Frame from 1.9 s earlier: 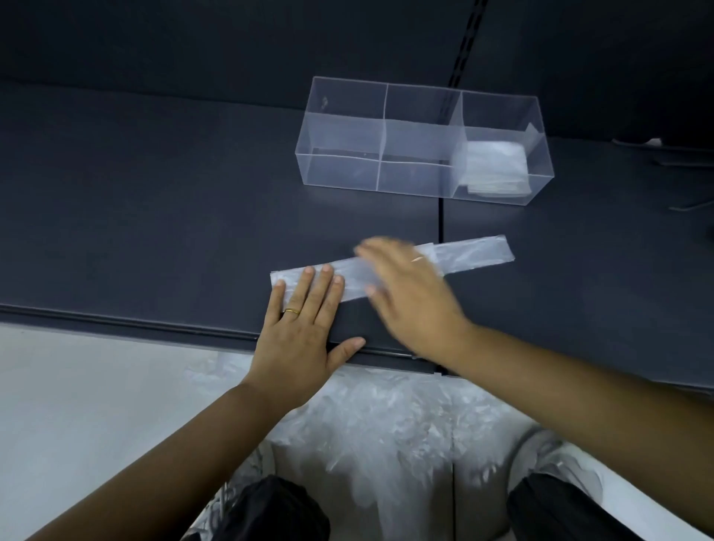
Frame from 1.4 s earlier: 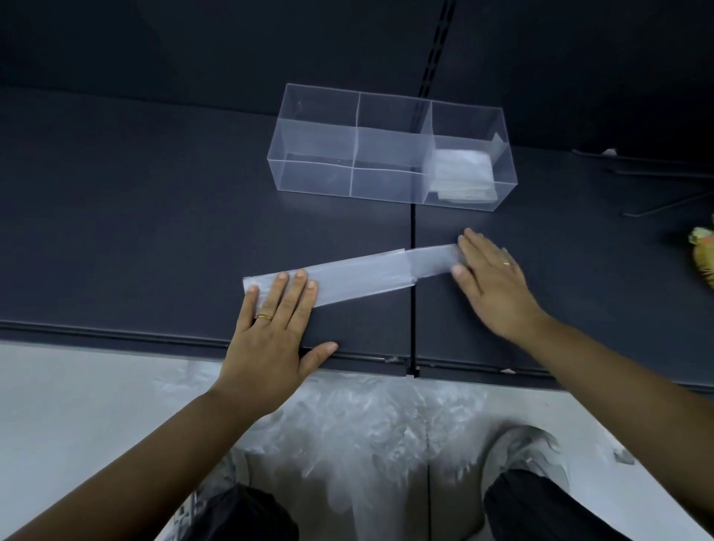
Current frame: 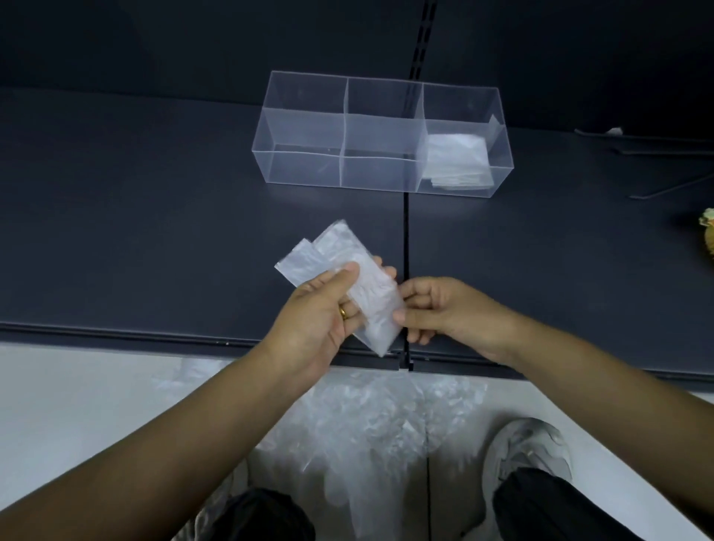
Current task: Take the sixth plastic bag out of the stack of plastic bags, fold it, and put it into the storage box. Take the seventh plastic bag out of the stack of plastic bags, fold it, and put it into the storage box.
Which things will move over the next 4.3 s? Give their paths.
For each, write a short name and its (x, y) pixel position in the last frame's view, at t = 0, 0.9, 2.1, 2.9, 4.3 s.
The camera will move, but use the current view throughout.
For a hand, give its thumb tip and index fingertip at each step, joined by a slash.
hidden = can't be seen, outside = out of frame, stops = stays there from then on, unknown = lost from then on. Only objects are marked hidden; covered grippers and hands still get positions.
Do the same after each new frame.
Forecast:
translucent plastic bag: (351, 283) (352, 295) (340, 281) (328, 279) (456, 153)
left hand: (357, 268)/(380, 262) (362, 338)/(370, 310) (340, 297)/(312, 251) (346, 306)/(292, 252) (347, 325)/(337, 290)
right hand: (389, 318)/(384, 306) (395, 300)/(393, 294) (359, 279)/(357, 277) (344, 288)/(355, 289) (480, 151)/(502, 141)

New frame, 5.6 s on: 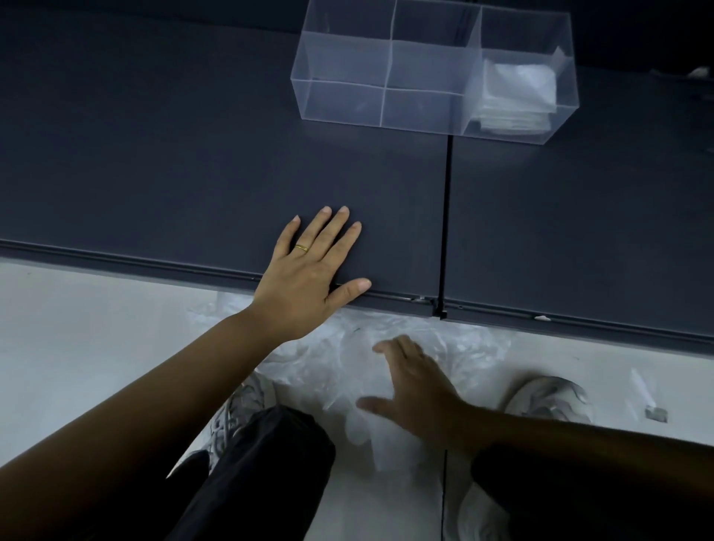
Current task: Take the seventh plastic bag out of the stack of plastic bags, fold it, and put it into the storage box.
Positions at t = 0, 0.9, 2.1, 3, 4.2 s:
translucent plastic bag: hidden (447, 277) (447, 278) (412, 260) (344, 231)
left hand: (366, 275)/(353, 223) (370, 248)/(368, 264) (350, 291)/(331, 322) (380, 194)/(350, 243) (326, 121)/(336, 160)
right hand: (354, 400)/(372, 342) (489, 164)/(490, 200) (512, 178)/(496, 203) (450, 205)/(449, 196) (413, 246)/(416, 229)

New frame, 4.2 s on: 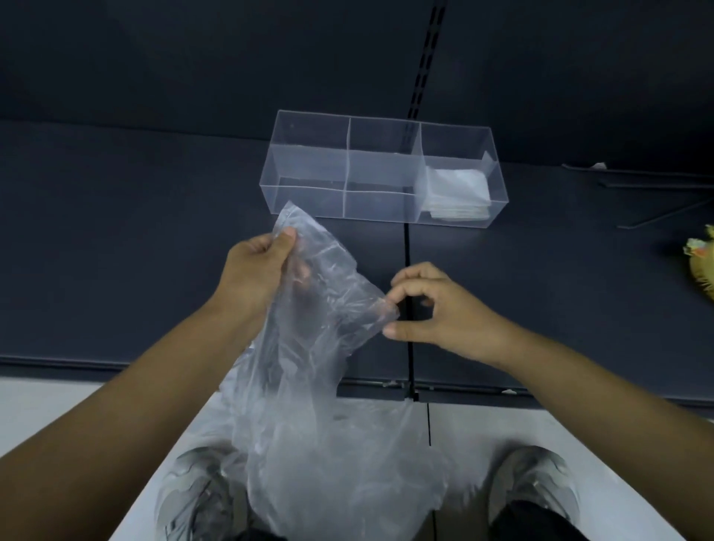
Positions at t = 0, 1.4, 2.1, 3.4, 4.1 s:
translucent plastic bag: (312, 323) (363, 314) (359, 292) (369, 295) (371, 295)
left hand: (292, 224)/(302, 257) (301, 324)/(300, 343) (256, 341)/(259, 351) (342, 371)/(326, 339) (345, 403)/(317, 336)
right hand: (379, 335)/(380, 319) (442, 412)/(426, 391) (511, 332)/(515, 370) (510, 346)/(509, 352) (506, 334)/(527, 323)

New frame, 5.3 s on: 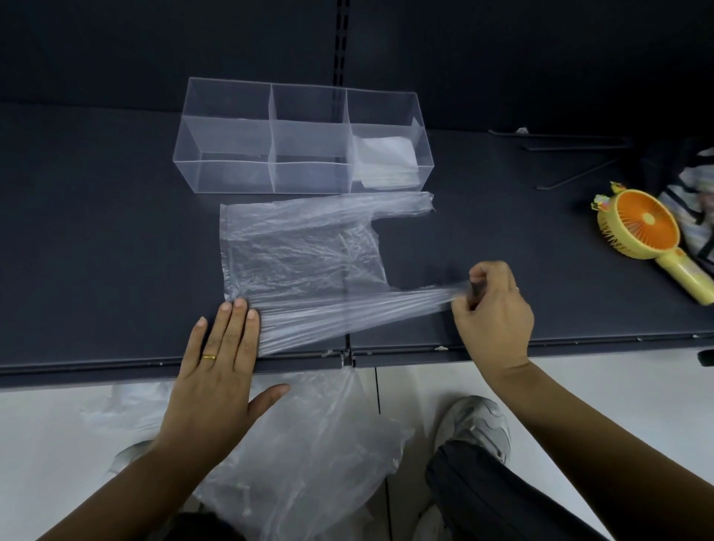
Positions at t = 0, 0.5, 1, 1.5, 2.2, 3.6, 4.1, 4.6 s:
translucent plastic bag: (307, 270) (310, 270) (310, 270) (322, 276) (326, 274) (286, 275) (288, 274) (280, 272)
left hand: (285, 378)/(247, 315) (284, 379)/(246, 316) (282, 377)/(244, 314) (268, 382)/(212, 337) (275, 294)/(246, 241) (194, 251)/(182, 278) (262, 287)/(255, 253) (277, 306)/(256, 259)
right hand: (467, 294)/(473, 276) (473, 288)/(482, 267) (470, 279)/(479, 265) (487, 306)/(488, 288) (377, 261)/(394, 224) (401, 242)/(403, 249) (397, 237)/(419, 251) (276, 276)/(279, 233)

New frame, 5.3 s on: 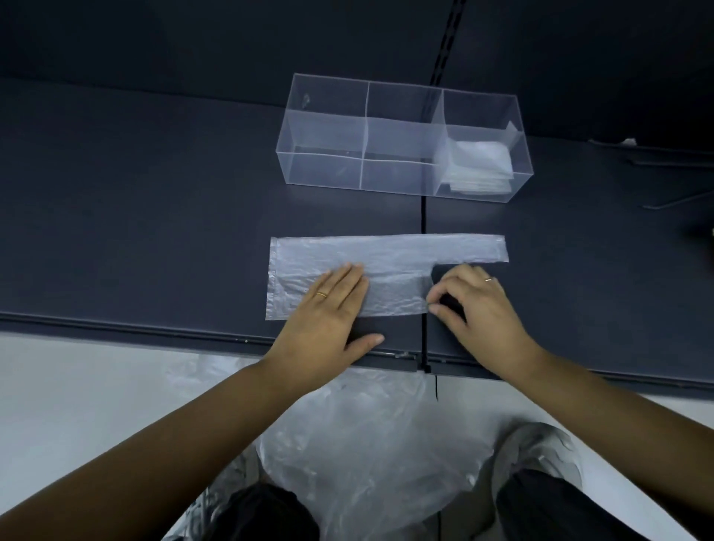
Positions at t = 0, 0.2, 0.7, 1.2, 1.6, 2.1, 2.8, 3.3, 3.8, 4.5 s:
translucent plastic bag: (368, 271) (368, 267) (373, 275) (380, 274) (381, 271) (385, 267) (393, 269) (414, 298) (408, 288) (376, 302)
left hand: (384, 330)/(368, 267) (369, 321)/(357, 273) (343, 324)/(359, 300) (291, 292)/(300, 291) (260, 257)/(264, 251) (354, 312)/(331, 258) (355, 312)/(330, 260) (471, 382)/(452, 286) (459, 283)/(482, 280) (319, 237)/(325, 233)
right hand: (431, 309)/(433, 303) (433, 293)/(433, 301) (367, 350)/(375, 299) (429, 278)/(427, 288) (424, 259)/(428, 262) (366, 294)/(363, 249) (499, 254)/(501, 245) (528, 329)/(525, 310) (473, 235)/(425, 292) (426, 316)/(426, 307)

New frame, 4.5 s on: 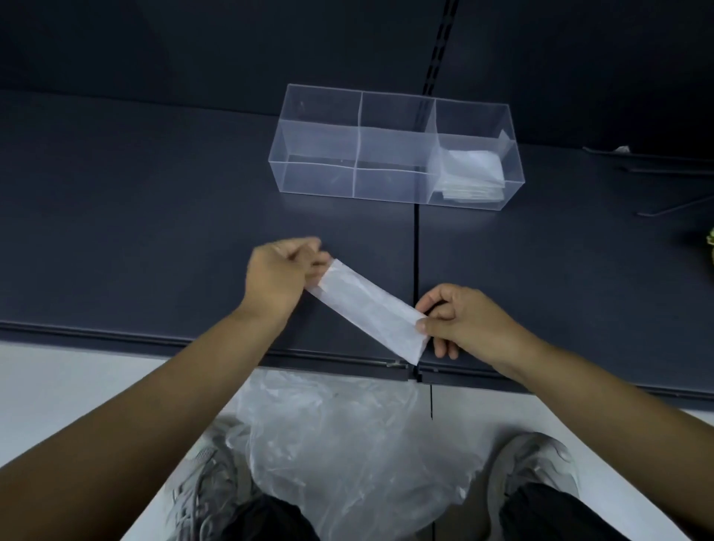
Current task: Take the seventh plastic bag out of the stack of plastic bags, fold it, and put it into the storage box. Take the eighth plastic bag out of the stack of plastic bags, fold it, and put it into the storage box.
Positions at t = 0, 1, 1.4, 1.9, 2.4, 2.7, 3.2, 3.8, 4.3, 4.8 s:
translucent plastic bag: (368, 310) (371, 289) (363, 286) (359, 286) (361, 287) (348, 288) (402, 281) (469, 170) (476, 168) (476, 168)
translucent plastic bag: (359, 455) (359, 455) (359, 455) (359, 455) (359, 455) (359, 455) (359, 455) (359, 455) (359, 455) (389, 318)
left hand: (311, 246)/(317, 242) (364, 270)/(381, 279) (338, 274)/(337, 256) (367, 305)/(341, 258) (370, 309)/(328, 251) (375, 316)/(312, 261) (401, 271)/(396, 266) (382, 321)/(367, 285) (363, 345)/(352, 292) (272, 254)/(351, 304)
right hand: (418, 325)/(418, 316) (382, 302)/(386, 299) (374, 284)/(381, 287) (364, 285)/(374, 286) (393, 280)/(396, 278) (364, 294)/(367, 294) (411, 265)/(416, 267) (481, 165)/(499, 159) (408, 532)/(372, 431) (463, 272)/(469, 295)

